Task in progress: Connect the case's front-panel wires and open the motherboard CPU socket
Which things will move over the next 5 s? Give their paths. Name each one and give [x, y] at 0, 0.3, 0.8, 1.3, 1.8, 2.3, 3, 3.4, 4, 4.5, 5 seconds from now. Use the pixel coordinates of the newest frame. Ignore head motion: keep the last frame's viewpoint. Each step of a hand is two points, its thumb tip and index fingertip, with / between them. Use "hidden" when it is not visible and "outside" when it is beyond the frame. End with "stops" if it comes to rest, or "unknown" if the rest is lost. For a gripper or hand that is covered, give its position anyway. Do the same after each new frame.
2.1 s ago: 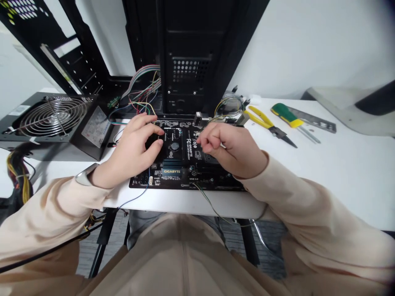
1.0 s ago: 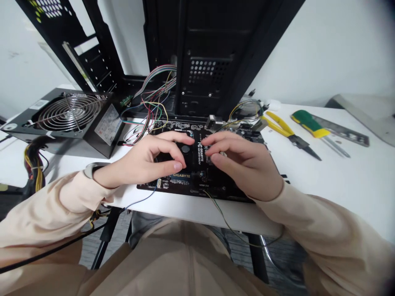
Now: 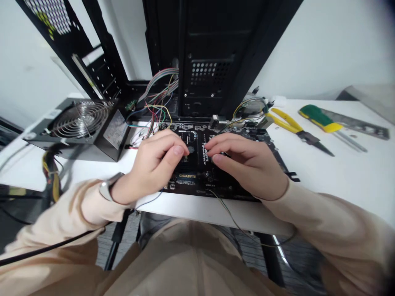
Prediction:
left hand: [184, 147]/[188, 161] [187, 157]/[183, 180] [191, 159]/[185, 180] [198, 163]/[188, 183] [196, 164]/[188, 186] [194, 161]/[189, 184] [187, 146]/[182, 141] [198, 175]/[192, 168] [193, 203]/[193, 196] [194, 203]/[215, 225] [193, 199]/[206, 218]
right hand: [211, 154]/[206, 160] [193, 160]/[187, 165] [196, 161]/[186, 168] [195, 161]/[194, 176] [201, 164]/[199, 174] [205, 163]/[198, 175] [213, 149]/[207, 158] [213, 151]/[206, 159] [208, 156]/[202, 166] stops

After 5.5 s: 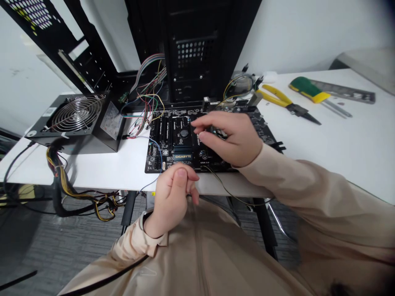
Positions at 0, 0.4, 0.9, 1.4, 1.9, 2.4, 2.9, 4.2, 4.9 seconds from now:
left hand: [185, 166]/[196, 181] [183, 165]/[193, 180] [181, 165]/[190, 183] [181, 164]/[189, 185] [182, 165]/[189, 187] [183, 163]/[189, 187] [181, 165]/[190, 190] [184, 167]/[189, 187] [183, 165]/[197, 184]

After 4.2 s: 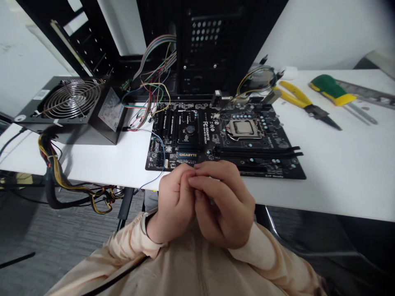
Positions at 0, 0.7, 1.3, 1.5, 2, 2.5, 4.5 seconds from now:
left hand: [190, 168]/[195, 190] [190, 167]/[204, 188] [191, 165]/[205, 186] [192, 165]/[205, 187] [156, 186]/[182, 202] [196, 185]/[210, 184] [149, 132]/[152, 135]
right hand: [200, 189]/[188, 186] [231, 174]/[242, 179] [229, 175]/[235, 192] [229, 177]/[233, 193] [276, 178]/[291, 208] [226, 173]/[230, 185] unknown

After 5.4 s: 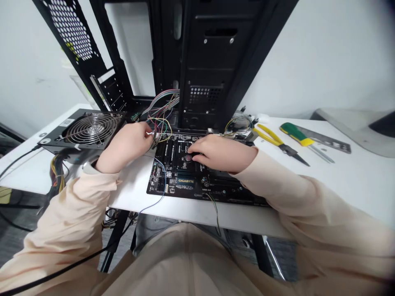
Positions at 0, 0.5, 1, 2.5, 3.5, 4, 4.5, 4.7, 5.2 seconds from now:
bundle of multicolored front-panel wires: [158, 123] [158, 123] [158, 123] [153, 120] [149, 108] [143, 104] [136, 102] [138, 105] [139, 108]
left hand: [151, 135]/[152, 137] [158, 139]/[149, 136] [159, 136]/[152, 136] [154, 135]/[151, 135] [145, 114]/[145, 121] unknown
right hand: [193, 155]/[189, 156] [197, 156]/[199, 162] [199, 159]/[193, 158] [159, 133]/[152, 134] [166, 123]/[164, 126] [170, 122]/[176, 118] [162, 115]/[162, 111] [160, 129]/[157, 128] [163, 135]/[161, 135]

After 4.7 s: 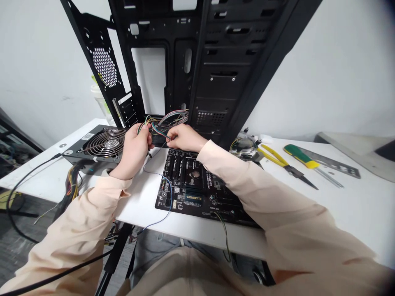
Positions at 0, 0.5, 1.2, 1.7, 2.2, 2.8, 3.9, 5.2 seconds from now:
left hand: [147, 125]/[151, 128] [152, 130]/[156, 133] [155, 133]/[158, 135] [155, 134]/[159, 138] [155, 134]/[159, 138] [156, 135]/[159, 138] [153, 132]/[157, 134] [159, 133]/[156, 140]
right hand: [169, 145]/[167, 144] [171, 150]/[170, 150] [170, 150]/[168, 151] [170, 150]/[170, 151] [169, 152]/[170, 153] [170, 152]/[172, 156] [170, 152]/[170, 156] [177, 116]/[175, 122]

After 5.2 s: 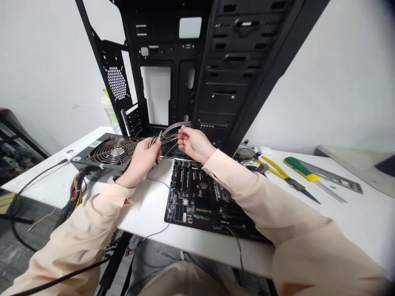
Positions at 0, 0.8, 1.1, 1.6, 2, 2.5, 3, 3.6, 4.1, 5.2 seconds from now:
bundle of multicolored front-panel wires: [162, 136] [162, 141] [163, 141] [162, 139] [164, 139] [164, 139] [164, 139] [166, 143] [166, 141] [163, 137]
right hand: [180, 128]/[179, 133] [166, 151]/[167, 151] [168, 151]/[169, 153] [178, 159]/[177, 163] [177, 161]/[178, 165] [179, 162]/[179, 167] [177, 163]/[177, 166] [168, 147]/[168, 156] [171, 146]/[175, 150] [183, 126]/[184, 141]

